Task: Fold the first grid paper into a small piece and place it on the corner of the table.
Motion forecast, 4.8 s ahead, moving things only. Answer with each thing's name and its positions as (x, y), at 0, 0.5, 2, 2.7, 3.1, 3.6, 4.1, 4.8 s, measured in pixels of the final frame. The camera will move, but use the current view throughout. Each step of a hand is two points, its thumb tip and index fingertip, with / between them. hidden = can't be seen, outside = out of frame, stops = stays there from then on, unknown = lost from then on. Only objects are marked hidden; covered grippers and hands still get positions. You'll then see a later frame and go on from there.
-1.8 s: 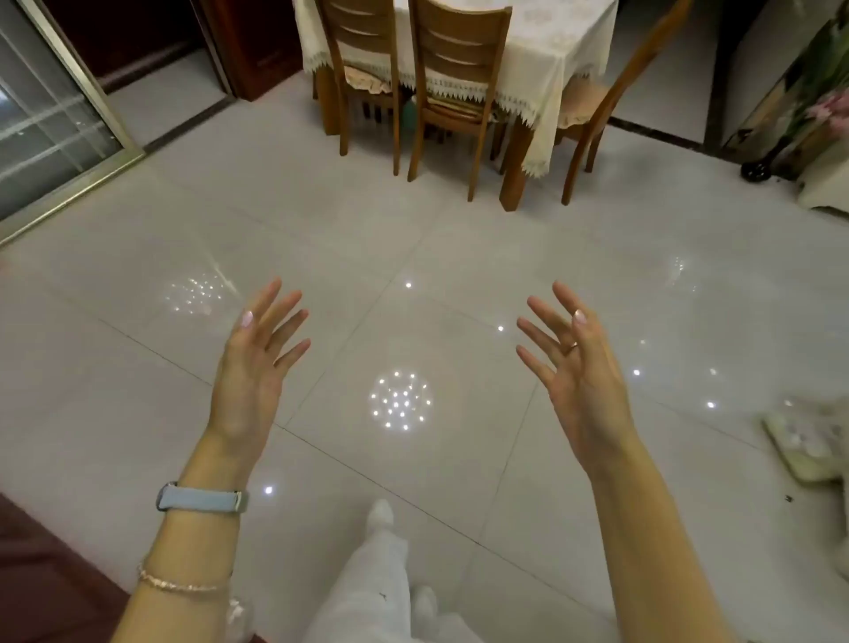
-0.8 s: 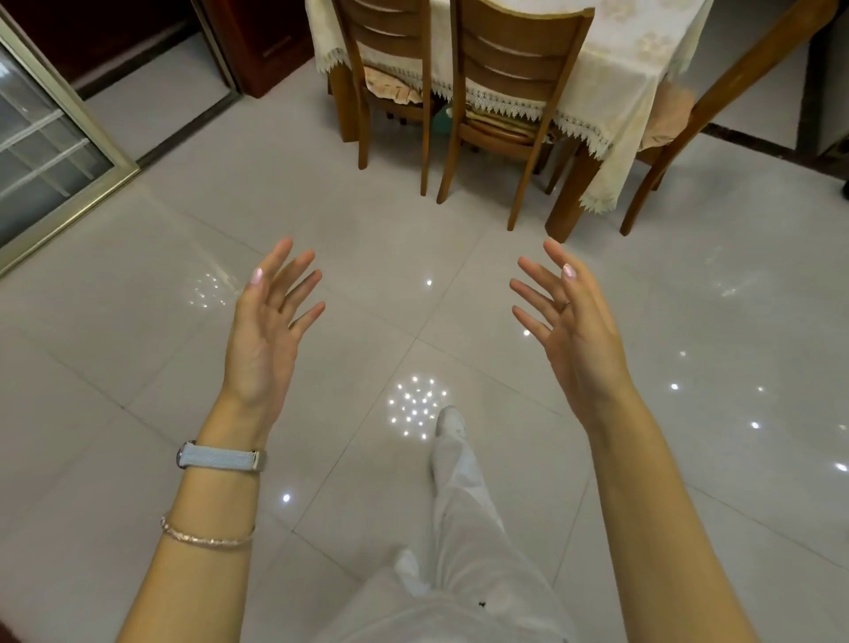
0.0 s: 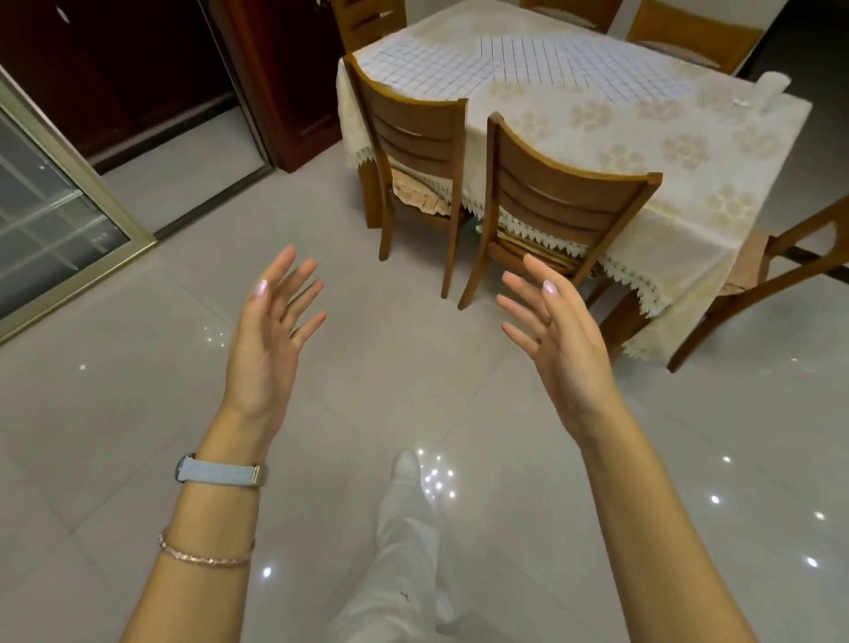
white grid paper: (422, 69) (422, 69) (422, 69) (422, 69) (429, 74) (428, 71) (429, 55) (455, 79)
left hand: (263, 283)/(294, 253) (309, 78)/(329, 72) outside (353, 34)/(357, 39) (349, 55)/(351, 54) (355, 54)/(356, 56) (376, 20)/(382, 17) (422, 47)/(433, 40)
right hand: (545, 282)/(524, 256) (496, 93)/(484, 84) outside (384, 38)/(393, 34) (371, 58)/(380, 55) (366, 49)/(377, 46) (384, 3)/(395, 16) (465, 42)/(462, 45)

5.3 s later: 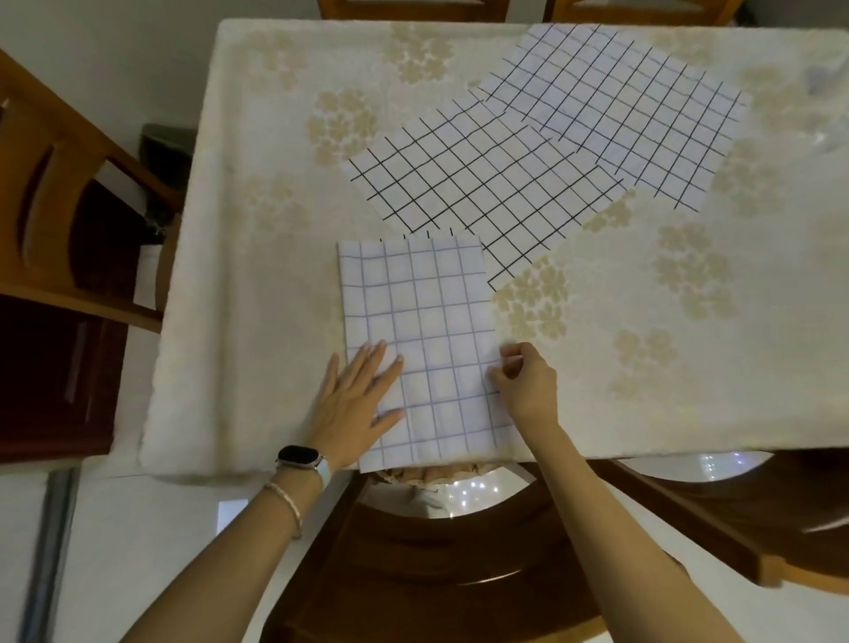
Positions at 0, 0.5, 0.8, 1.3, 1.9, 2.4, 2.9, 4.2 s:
white grid paper: (424, 349) (417, 347) (417, 347) (419, 347) (420, 347) (419, 345) (418, 340) (392, 351)
left hand: (401, 408)/(396, 356) (396, 406)/(385, 355) (388, 407)/(375, 355) (389, 409)/(375, 354) (397, 409)/(381, 354) (388, 410)/(380, 361) (365, 475)/(379, 430) (322, 392)/(332, 377)
right hand: (496, 370)/(504, 353) (487, 356)/(497, 341) (484, 355)/(496, 341) (485, 362)/(498, 343) (493, 359)/(505, 342) (453, 410)/(442, 374) (454, 410)/(441, 373) (472, 377)/(459, 375)

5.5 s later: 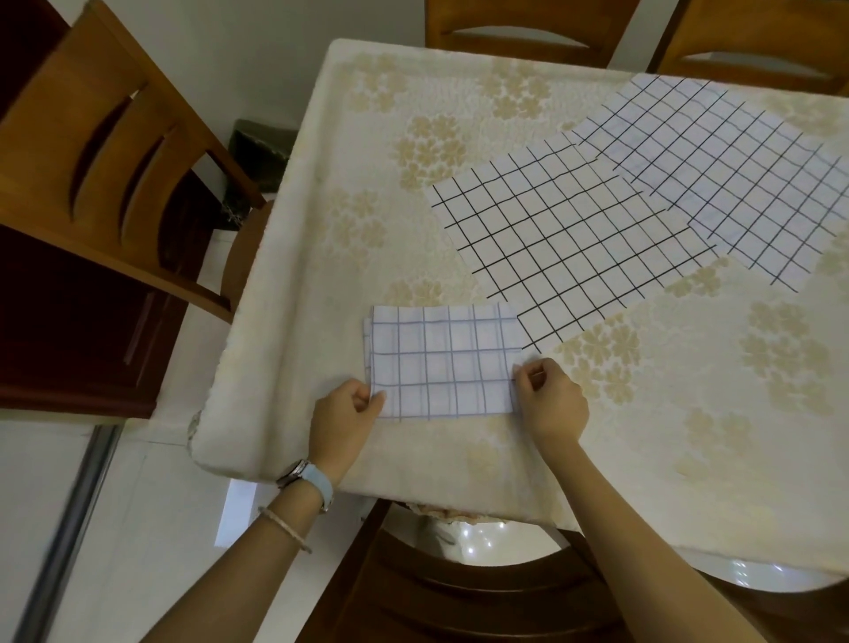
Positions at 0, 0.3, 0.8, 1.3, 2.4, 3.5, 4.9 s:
white grid paper: (444, 361) (442, 367) (441, 363) (441, 364) (444, 367) (448, 357) (477, 359)
left hand: (381, 393)/(370, 413) (371, 400)/(360, 430) (435, 385)/(439, 350) (455, 405)/(438, 349) (376, 397)/(363, 384) (411, 377)/(416, 365) (474, 391)/(462, 347)
right hand: (521, 366)/(525, 378) (517, 367)/(522, 380) (517, 366)/(522, 379) (455, 365)/(455, 334) (414, 415)/(426, 372) (451, 408)/(442, 372) (518, 390)/(522, 363)

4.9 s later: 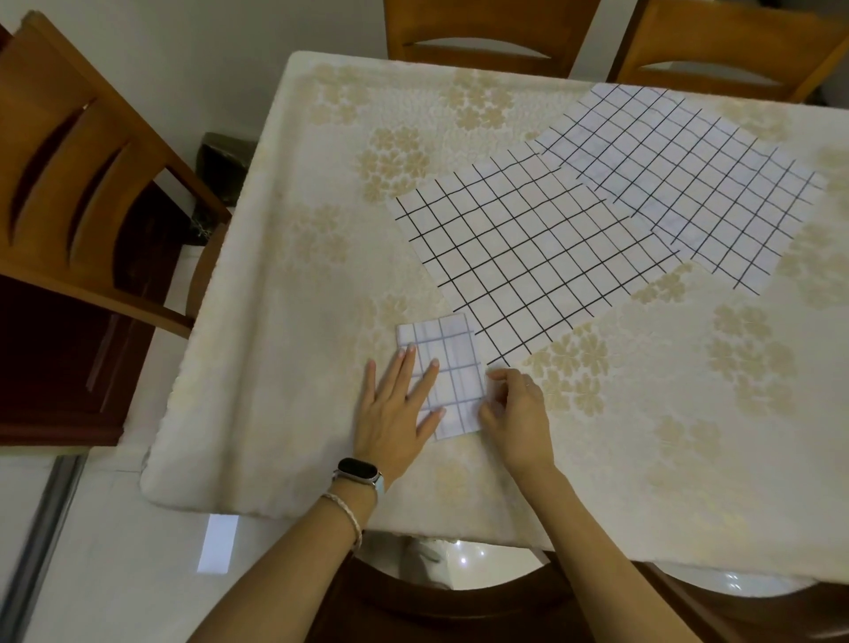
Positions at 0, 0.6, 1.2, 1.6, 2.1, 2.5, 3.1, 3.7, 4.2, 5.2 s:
white grid paper: (444, 375) (441, 374) (444, 379) (452, 370) (473, 422) (596, 584) outside outside outside outside
left hand: (441, 408)/(429, 363) (453, 424)/(422, 352) (419, 382)/(417, 379) (431, 369)/(433, 362) (430, 412)/(438, 395) (528, 536)/(541, 518) outside outside outside outside
right hand: (487, 406)/(490, 378) (458, 370)/(465, 331) (480, 407)/(480, 373) (482, 392)/(492, 363) (509, 423)/(500, 404) (664, 610)/(648, 564) outside outside outside outside

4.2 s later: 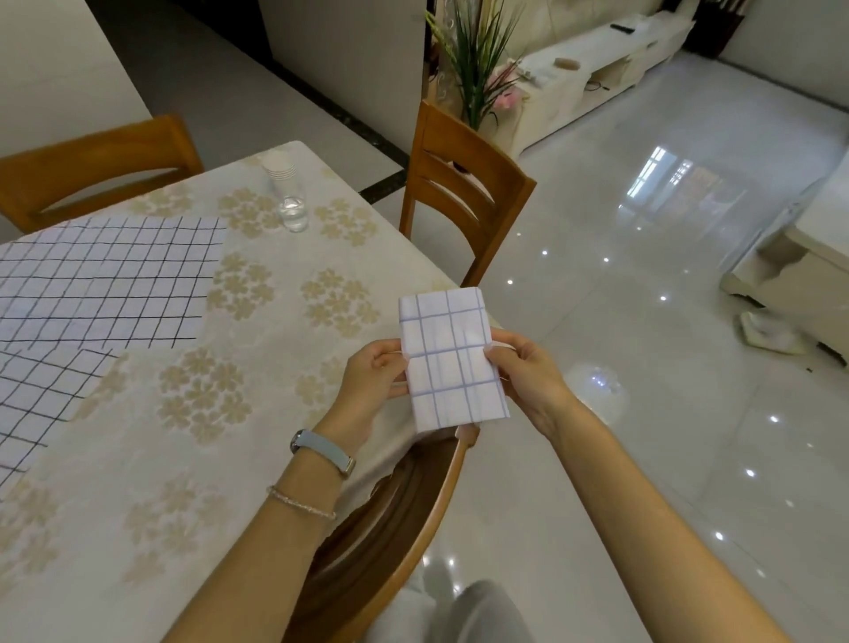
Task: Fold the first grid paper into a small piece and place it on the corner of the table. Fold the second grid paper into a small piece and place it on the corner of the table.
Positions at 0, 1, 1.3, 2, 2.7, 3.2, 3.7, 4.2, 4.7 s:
white grid paper: (451, 358) (448, 325) (441, 325) stops
left hand: (407, 353)/(411, 345) (421, 333)/(420, 328) (406, 305)/(405, 303) (466, 185)/(476, 173) (587, 80)/(589, 77) (534, 4)/(533, 3) outside outside outside
right hand: (487, 346)/(479, 337) (472, 310)/(460, 301) (479, 277)/(472, 273) (713, 175)/(673, 166) (751, 88)/(722, 83) outside outside outside outside

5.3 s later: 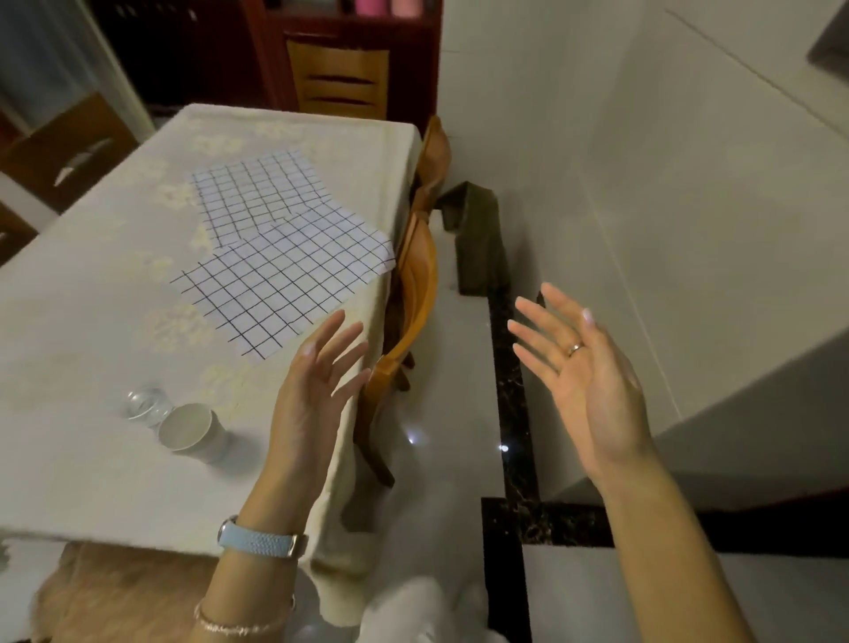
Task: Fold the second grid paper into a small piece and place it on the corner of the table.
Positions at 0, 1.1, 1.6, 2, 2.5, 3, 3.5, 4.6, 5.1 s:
white grid paper: (285, 276) (285, 276) (285, 276) (285, 276) (285, 276) (296, 264) (276, 269) (266, 303) (266, 304)
left hand: (319, 342)/(345, 313) (308, 137)/(307, 133) (346, 197)/(328, 187) (384, 257)/(354, 243) (380, 255)/(351, 248) (388, 240)/(348, 235) (330, 251)/(307, 239) (265, 327)/(280, 321) (267, 322)/(260, 335)
right hand: (584, 313)/(544, 286) (419, 87)/(397, 85) (352, 150)/(338, 147) (373, 215)/(351, 219) (386, 238)/(355, 238) (364, 220)/(355, 223) (301, 194)/(298, 201) (285, 284)/(255, 289) (283, 287)/(253, 293)

